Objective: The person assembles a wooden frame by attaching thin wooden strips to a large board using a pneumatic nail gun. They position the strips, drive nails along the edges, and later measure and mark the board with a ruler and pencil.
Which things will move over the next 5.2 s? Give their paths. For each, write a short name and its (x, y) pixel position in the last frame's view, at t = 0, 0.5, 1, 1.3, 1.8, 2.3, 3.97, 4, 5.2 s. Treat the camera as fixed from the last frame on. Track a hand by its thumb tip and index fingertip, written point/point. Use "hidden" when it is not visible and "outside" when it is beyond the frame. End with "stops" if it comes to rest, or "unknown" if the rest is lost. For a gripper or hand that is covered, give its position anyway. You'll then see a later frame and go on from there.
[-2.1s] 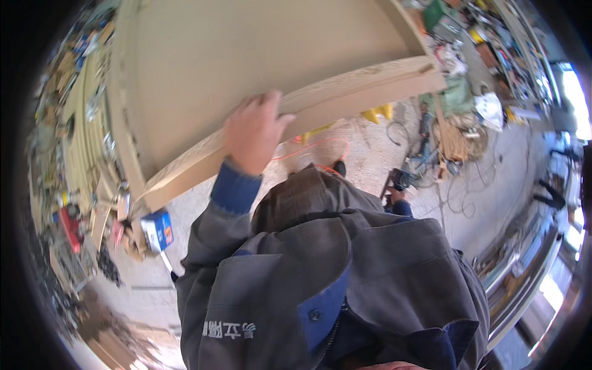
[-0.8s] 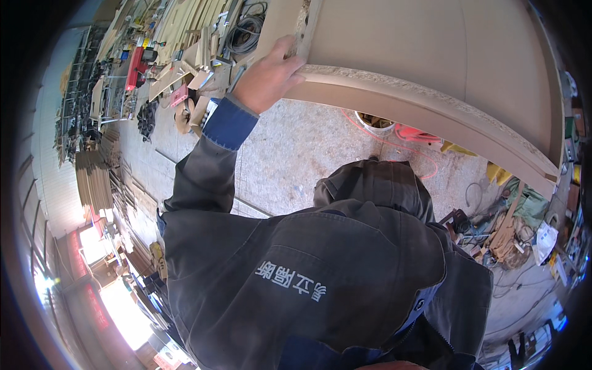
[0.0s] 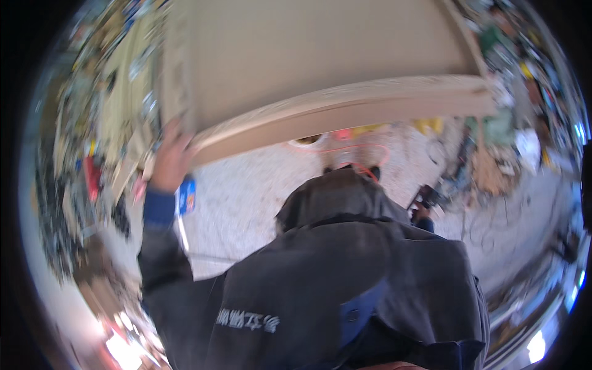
blue pneumatic nail gun: (425, 198) (433, 207) (446, 211) (450, 211) (446, 202) (448, 198) (499, 112) (499, 112) (468, 163)
particleboard strip: (328, 98) (328, 98) (341, 87) (350, 88) (352, 90) (357, 91) (354, 99) stops
left hand: (192, 147)/(189, 132) (375, 107)/(359, 70) (454, 93)/(446, 78) (455, 96)/(448, 80) (456, 96)/(447, 81) (459, 96)/(452, 83) (482, 81)/(458, 56) (481, 81)/(457, 54) (217, 167)/(218, 160)
right hand: (415, 201)/(416, 203) (424, 209)/(424, 211) (437, 217)/(437, 218) (441, 213)/(440, 214) (437, 205)/(437, 205) (440, 202)/(439, 201) (505, 110)/(492, 111) (506, 110)/(493, 111) (472, 177)/(462, 167)

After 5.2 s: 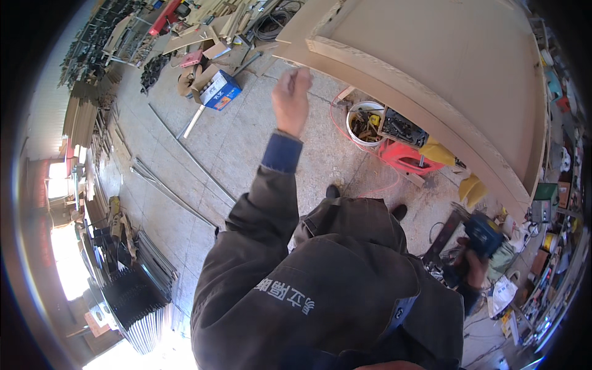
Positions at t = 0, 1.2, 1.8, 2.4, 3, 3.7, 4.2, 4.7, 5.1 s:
blue pneumatic nail gun: (474, 240) (381, 202) (344, 228) (272, 145) (307, 64) (306, 65) (306, 65) (293, 191) (253, 250)
left hand: (308, 74)/(310, 71) (320, 54)/(329, 44) (330, 45)/(336, 34) (369, 67)/(376, 56) (387, 84)/(399, 76) (383, 86)/(399, 77) (400, 64)/(397, 62) (407, 48)/(393, 45) (405, 53)/(396, 48)
right hand: (469, 252)/(466, 241) (369, 205)/(371, 208) (342, 225)/(346, 226) (261, 125)/(291, 142) (289, 69)/(313, 68) (290, 70)/(312, 69) (289, 69)/(312, 69) (281, 174)/(291, 187) (258, 247)/(251, 242)

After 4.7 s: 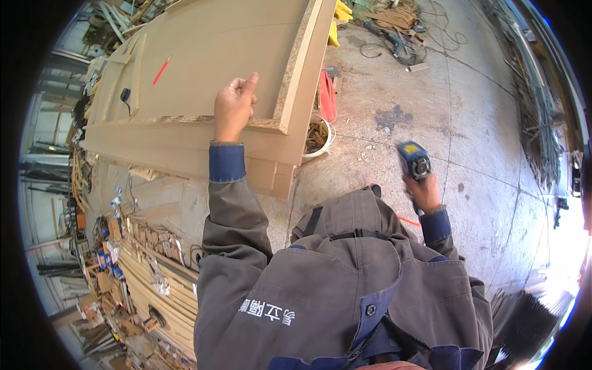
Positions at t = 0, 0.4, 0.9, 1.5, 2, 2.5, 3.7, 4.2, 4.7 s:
blue pneumatic nail gun: (414, 163) (461, 202) (465, 185) (466, 131) (461, 108) (434, 94) (368, 27) (354, 17) (353, 12)
large MDF board: (190, 69) (190, 69) (190, 69) (191, 64) (215, 77) (211, 39) stops
left hand: (257, 75)/(252, 95) (264, 76)/(255, 90) (309, 66)/(321, 60) (293, 80)/(296, 75) (334, 83)/(341, 77) (344, 25)/(328, 27) (343, 12)/(322, 11) (352, 54)/(326, 6) (350, 57)/(322, 9)
right hand: (404, 180)/(410, 168) (457, 198)/(455, 208) (461, 185)/(459, 193) (463, 134)/(464, 141) (458, 111)/(461, 119) (435, 94)/(435, 99) (378, 26)/(364, 29) (363, 17)/(348, 14) (359, 13)/(347, 11)

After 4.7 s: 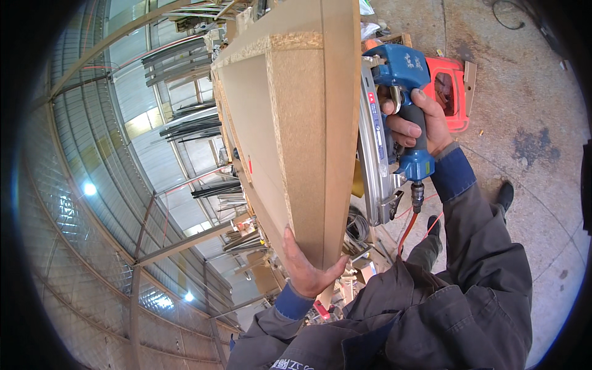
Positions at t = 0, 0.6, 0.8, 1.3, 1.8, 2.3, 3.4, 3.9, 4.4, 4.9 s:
blue pneumatic nail gun: (398, 97) (399, 102) (399, 110) (394, 134) (390, 151) (389, 167) (380, 194) (375, 211) (373, 225) (373, 232)
right hand: (417, 88)/(383, 99) (417, 91)/(387, 104) (415, 99)/(386, 112) (412, 126)/(384, 133) (407, 146)/(380, 151) (406, 163)/(378, 171) (393, 193)/(370, 204) (386, 209)/(369, 224) (384, 227)/(364, 227) (382, 230)/(361, 239)

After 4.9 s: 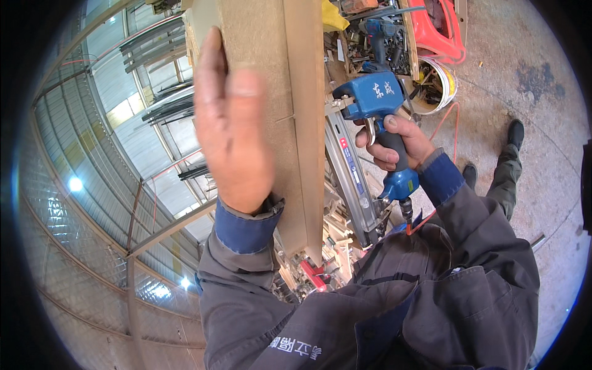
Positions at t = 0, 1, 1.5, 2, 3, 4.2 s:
blue pneumatic nail gun: (373, 122) (374, 135) (376, 147) (375, 164) (367, 194) hidden
left hand: (251, 77)/(210, 37) (266, 224)/(238, 149) (273, 206)/(251, 133) (265, 202)/(256, 125) (251, 229)/(242, 150) (288, 151)/(241, 107)
right hand: (387, 114)/(356, 138) (389, 129)/(364, 136) (387, 141)/(369, 159) (384, 161)/(371, 179) (375, 194)/(360, 205) unknown

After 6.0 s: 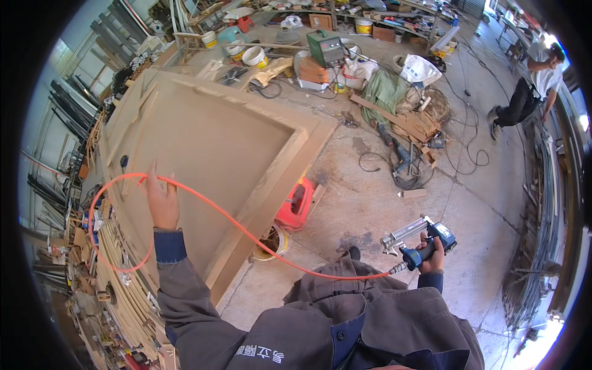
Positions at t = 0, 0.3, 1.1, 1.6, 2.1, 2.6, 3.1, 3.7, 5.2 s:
blue pneumatic nail gun: (425, 242) (422, 239) (433, 174) (370, 115) (331, 76) (277, 54) (224, 44) (187, 55) (146, 78)
orange air hose: (199, 196) (220, 200) (176, 232) (162, 224) (138, 148) (140, 148) (127, 140) (112, 137) (112, 137)
steel L-shaped square ruler: hidden hidden hidden hidden (108, 115) (108, 115) (108, 115) (105, 117) (119, 91)
left hand: (168, 174)/(151, 159) (165, 179)/(152, 170) (164, 243)/(143, 236) (166, 207)/(149, 204) (151, 123)/(138, 129) (143, 118)/(133, 127) (135, 105)/(133, 111) (117, 117)/(121, 116) (141, 82)/(145, 82)
right hand: (437, 236)/(425, 233) (434, 236)/(426, 230) (445, 174)/(432, 173) (376, 100)/(366, 106) (335, 65)/(327, 72) (279, 45)/(274, 52) (223, 36)/(221, 43) (185, 49)/(184, 55) (141, 75)/(142, 80)

